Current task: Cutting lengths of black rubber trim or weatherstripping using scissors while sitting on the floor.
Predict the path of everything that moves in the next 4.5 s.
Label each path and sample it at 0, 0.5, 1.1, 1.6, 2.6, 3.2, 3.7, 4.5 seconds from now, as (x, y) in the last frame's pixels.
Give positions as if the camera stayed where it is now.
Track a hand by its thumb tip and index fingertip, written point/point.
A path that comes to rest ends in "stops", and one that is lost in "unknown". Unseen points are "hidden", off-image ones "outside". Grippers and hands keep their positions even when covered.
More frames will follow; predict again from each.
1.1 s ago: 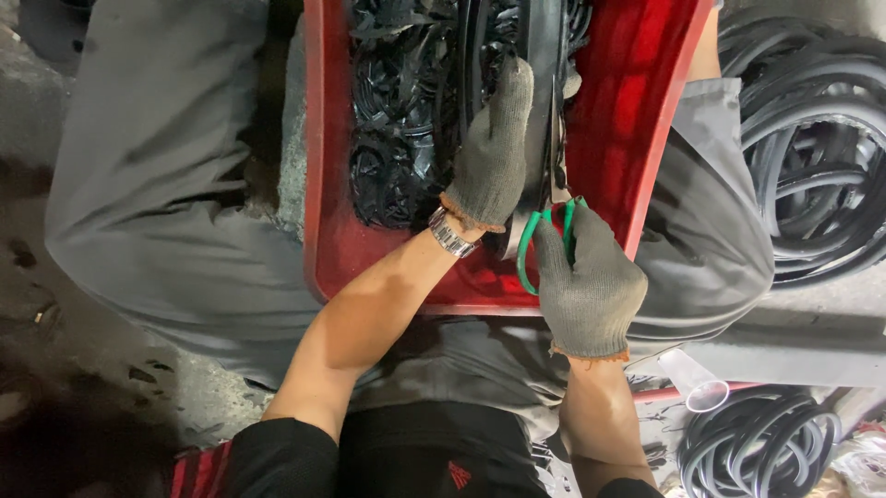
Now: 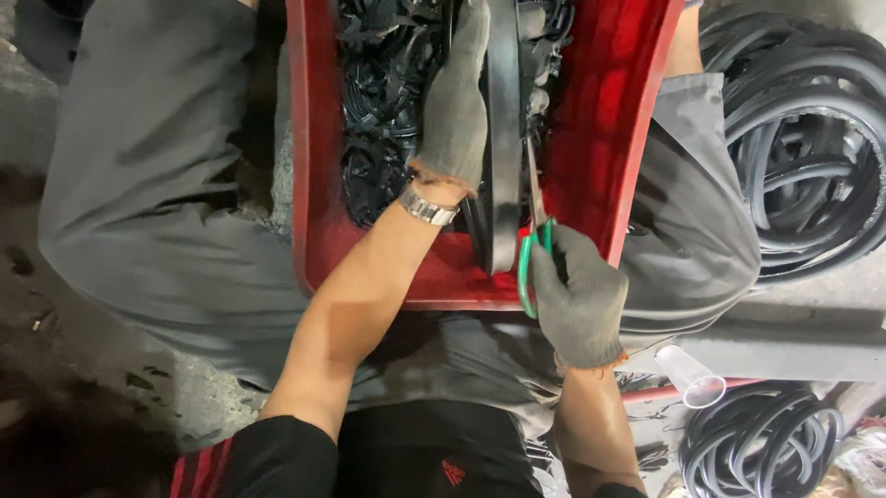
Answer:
green-handled scissors: (539, 221) (540, 264) (518, 230) (511, 225) (513, 220) (517, 214) (511, 215) (512, 205)
black rubber trim loop: (501, 125) (523, 106) (503, 102) (494, 102) (495, 106) (493, 109) (484, 110) (494, 102)
left hand: (475, 43)/(493, 10) outside/(552, 71) (472, 32)/(529, 63) (455, 32)/(529, 38) (450, 53)/(515, 77) (447, 46)/(518, 65) (448, 47)/(518, 72) (463, 70)/(531, 75)
right hand: (539, 243)/(549, 227) (539, 288)/(547, 264) (504, 252)/(532, 235) (494, 250)/(528, 230) (496, 243)/(521, 224) (498, 243)/(530, 221) (498, 242)/(529, 218) (491, 235)/(522, 216)

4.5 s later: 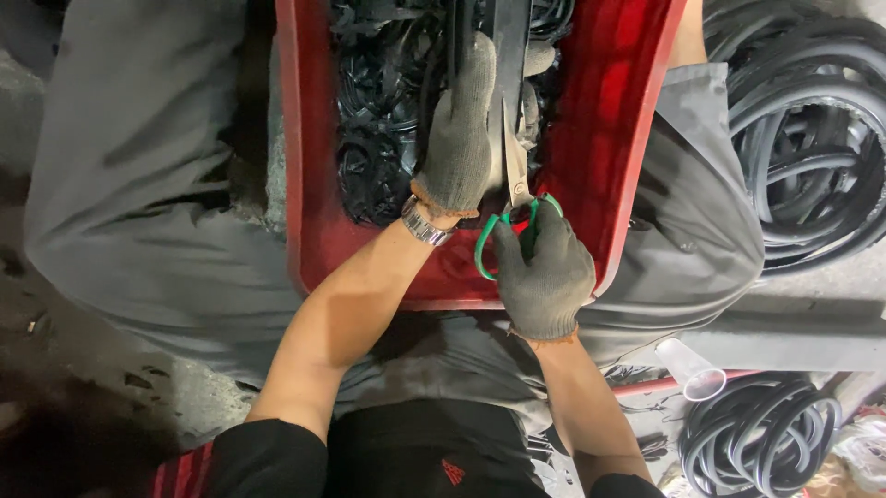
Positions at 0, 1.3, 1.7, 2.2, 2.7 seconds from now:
green-handled scissors: (518, 195) (517, 201) (517, 236) (509, 259) (511, 237)
black rubber trim loop: (505, 86) (487, 97) (506, 117) (482, 111) (488, 115)
left hand: (476, 49)/(544, 59) (449, 14)/(524, 38) (491, 47)/(539, 50) (454, 28)/(496, 35) (459, 33)/(515, 33)
right hand: (496, 226)/(528, 206) (505, 230)/(536, 206) (508, 260)/(532, 239) (503, 283)/(526, 259) (497, 261)/(521, 247)

